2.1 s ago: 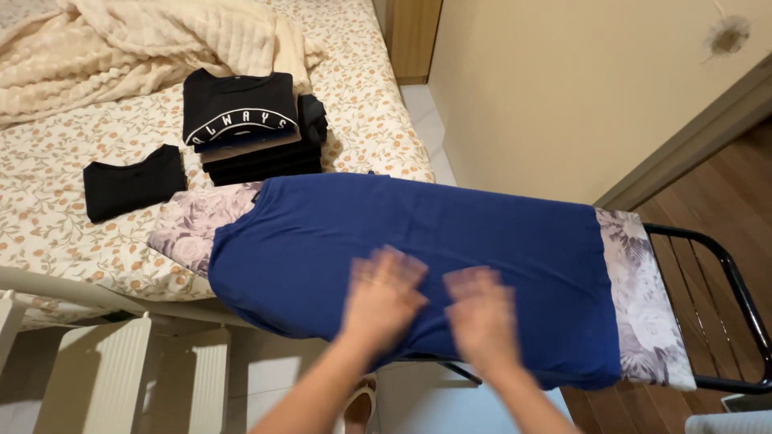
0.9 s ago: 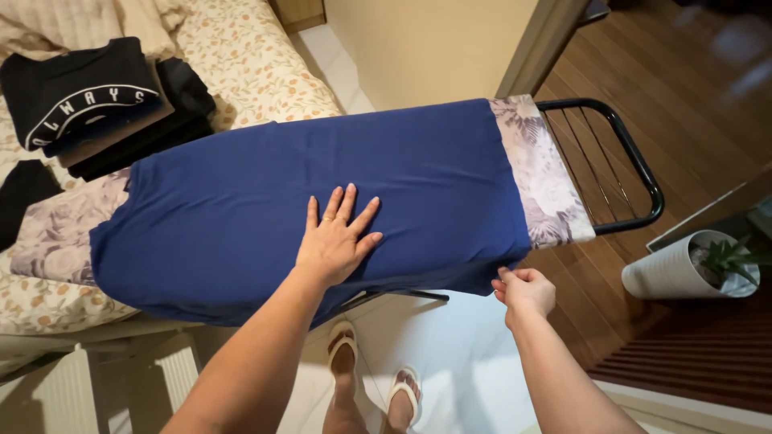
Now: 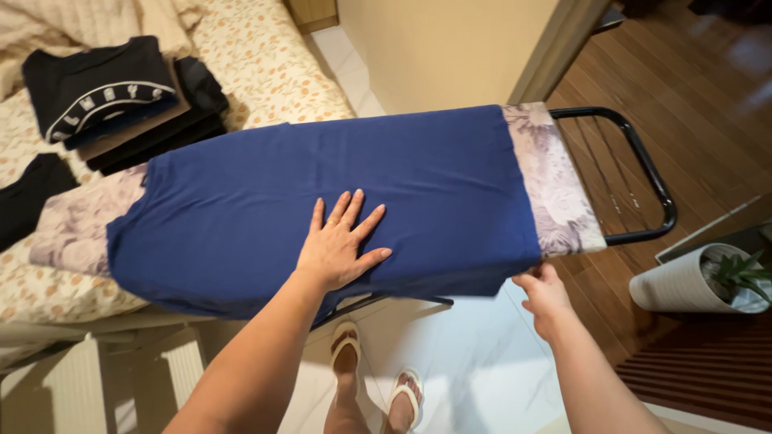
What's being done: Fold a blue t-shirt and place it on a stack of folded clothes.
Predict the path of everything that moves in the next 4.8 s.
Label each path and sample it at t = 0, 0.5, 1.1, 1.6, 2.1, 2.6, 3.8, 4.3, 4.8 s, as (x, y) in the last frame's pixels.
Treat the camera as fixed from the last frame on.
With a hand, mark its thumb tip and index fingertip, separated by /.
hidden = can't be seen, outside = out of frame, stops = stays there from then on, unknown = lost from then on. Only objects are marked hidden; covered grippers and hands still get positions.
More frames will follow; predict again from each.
blue t-shirt: (332, 207) (349, 215) (361, 211) (333, 210) (317, 211) (326, 207) (346, 207) (345, 200) (334, 191)
left hand: (388, 251)/(380, 205) (283, 238)/(253, 207) (205, 248)/(139, 228) (351, 244)/(348, 245) (378, 270)/(370, 250) (382, 261)/(357, 253) (172, 204)/(178, 202) (178, 209)/(171, 224) (141, 207)/(147, 215)
right hand: (515, 280)/(524, 275) (486, 298)/(498, 292) (489, 303)/(499, 307) (450, 242)/(455, 218) (444, 157)/(443, 154) (472, 138)/(480, 140) (517, 157)/(513, 164) (504, 198)/(504, 196) (485, 184)/(492, 178)

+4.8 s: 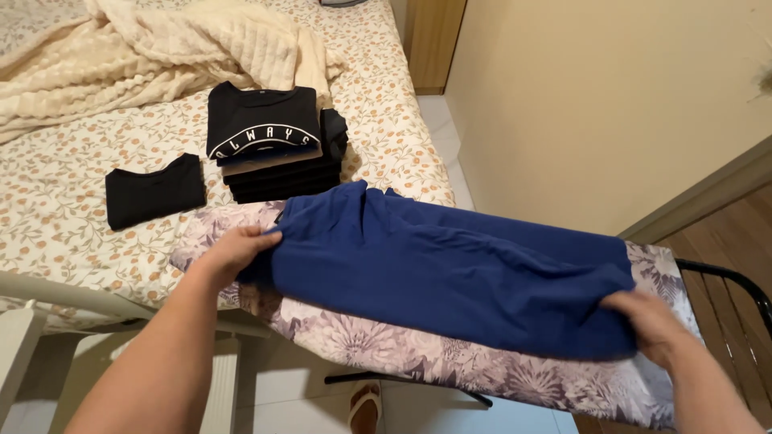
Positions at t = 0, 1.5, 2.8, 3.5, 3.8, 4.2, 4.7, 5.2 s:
blue t-shirt: (446, 271) (461, 292) (426, 286) (441, 273) (429, 271) (433, 265) (432, 269) (440, 271)
left hand: (279, 240)/(279, 247) (274, 282)/(249, 300) (291, 246)/(296, 260) (270, 321)/(248, 317) (267, 319)/(250, 311) (259, 270)/(246, 277) (257, 267)/(244, 285) (256, 272)/(250, 255)
right hand: (604, 308)/(608, 300) (645, 354)/(667, 373) (347, 273)/(355, 252) (340, 258)/(354, 241) (355, 222)/(356, 216) (353, 229)/(359, 222) (363, 222)/(371, 214) (372, 242)/(384, 226)

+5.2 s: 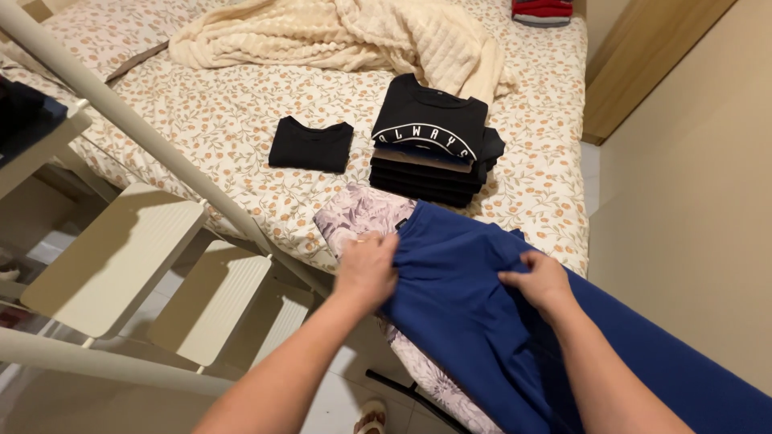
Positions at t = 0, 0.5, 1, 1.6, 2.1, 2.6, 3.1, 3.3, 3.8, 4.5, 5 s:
blue t-shirt: (567, 350) (569, 366) (568, 360) (561, 369) (556, 362) (568, 371) (558, 363) (566, 371) (558, 361) (567, 381) (565, 385)
left hand: (389, 262)/(390, 245) (439, 270)/(426, 240) (440, 265)/(455, 254) (540, 324)/(540, 306) (548, 317)/(559, 315) (491, 288)/(484, 255) (419, 264)/(414, 243) (382, 245)/(361, 241) (379, 247)/(359, 251) (485, 224)/(456, 222) (462, 233)/(435, 235)
right hand: (497, 280)/(514, 269) (529, 317)/(534, 324) (530, 337)/(535, 339) outside/(711, 428) outside outside outside outside outside (714, 403)/(741, 383) (733, 395)/(744, 408)

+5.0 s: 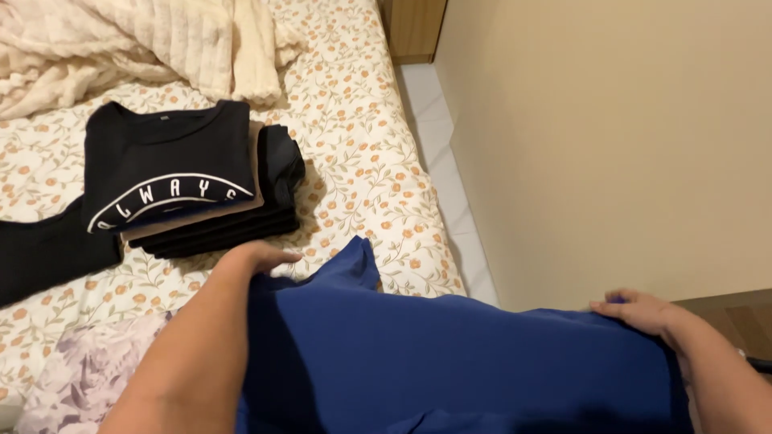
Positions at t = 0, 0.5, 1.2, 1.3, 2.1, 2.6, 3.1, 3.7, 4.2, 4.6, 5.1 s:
blue t-shirt: (458, 374) (456, 361) (434, 397) (439, 405) (428, 425) outside (421, 433) (422, 419) (395, 433) (384, 427) (373, 424)
left hand: (299, 257)/(274, 269) (302, 197)/(295, 195) (214, 307)/(226, 299) (213, 304)/(222, 298) (240, 340)/(227, 340) (212, 333)/(207, 349) (213, 337)/(198, 347) (186, 250)/(183, 264) (172, 339)/(160, 350) (136, 419)/(117, 430) (136, 431)/(147, 421)
right hand: (596, 302)/(610, 302) (633, 281)/(634, 265) (711, 403)/(695, 393) (722, 410)/(704, 400) (404, 347)/(416, 329) (326, 333)/(336, 321) (346, 361)/(359, 327) (440, 378)/(449, 347) outside/(216, 408) (341, 275)/(352, 263) (227, 378)/(231, 348)

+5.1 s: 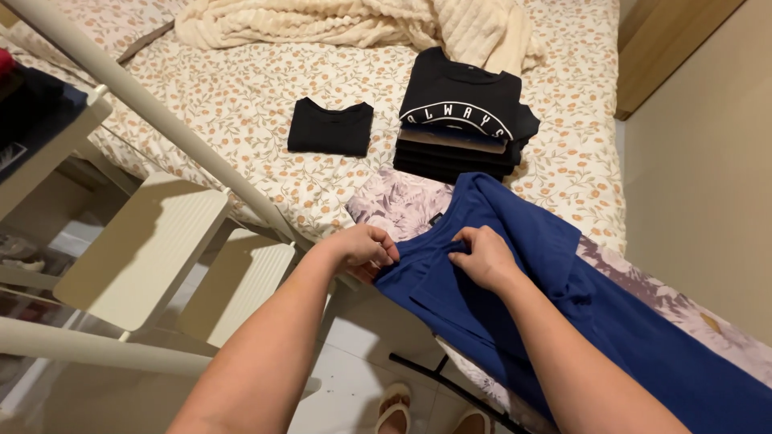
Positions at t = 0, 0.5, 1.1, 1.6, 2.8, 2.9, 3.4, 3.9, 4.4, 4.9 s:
blue t-shirt: (567, 338) (573, 330) (582, 352) (586, 362) (609, 367) (605, 372) (612, 360) (595, 348) (588, 331) (606, 319)
left hand: (387, 261)/(394, 258) (398, 255)/(386, 264) (422, 241)/(415, 232) (475, 244)/(465, 213) (557, 301)/(563, 288) (513, 286)/(509, 277) (484, 216)/(478, 227) (477, 180)/(459, 186) (455, 170)/(449, 165) (518, 176)/(516, 208)
right hand: (453, 258)/(459, 241) (488, 228)/(489, 225) (554, 266)/(568, 258) (551, 309)/(561, 275) (608, 269)/(601, 252) (585, 305)/(570, 285) (566, 247)/(570, 246) (551, 269)/(550, 258) (565, 277)/(560, 259) (520, 311)/(517, 296)

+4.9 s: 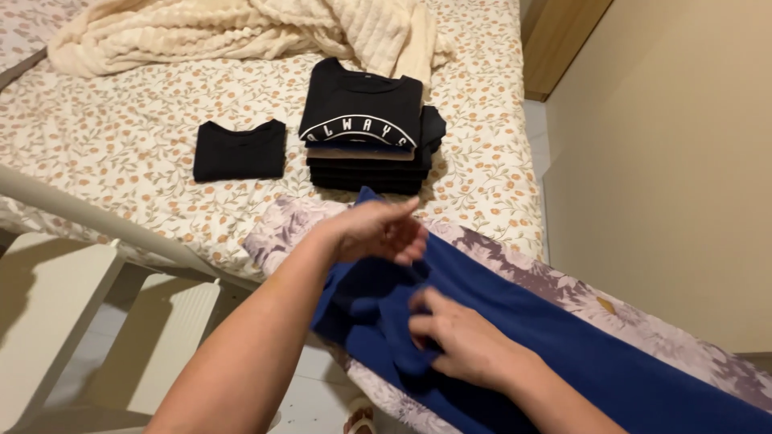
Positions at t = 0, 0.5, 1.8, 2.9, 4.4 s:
blue t-shirt: (513, 344) (524, 355) (518, 359) (522, 379) (518, 378)
left hand: (413, 201)/(420, 233) (401, 263)/(387, 246) (387, 236)/(371, 251) (479, 286)/(474, 277) outside
right hand: (431, 348)/(426, 332) (476, 279)/(483, 279) (479, 284)/(493, 271) (560, 360)/(573, 334) outside

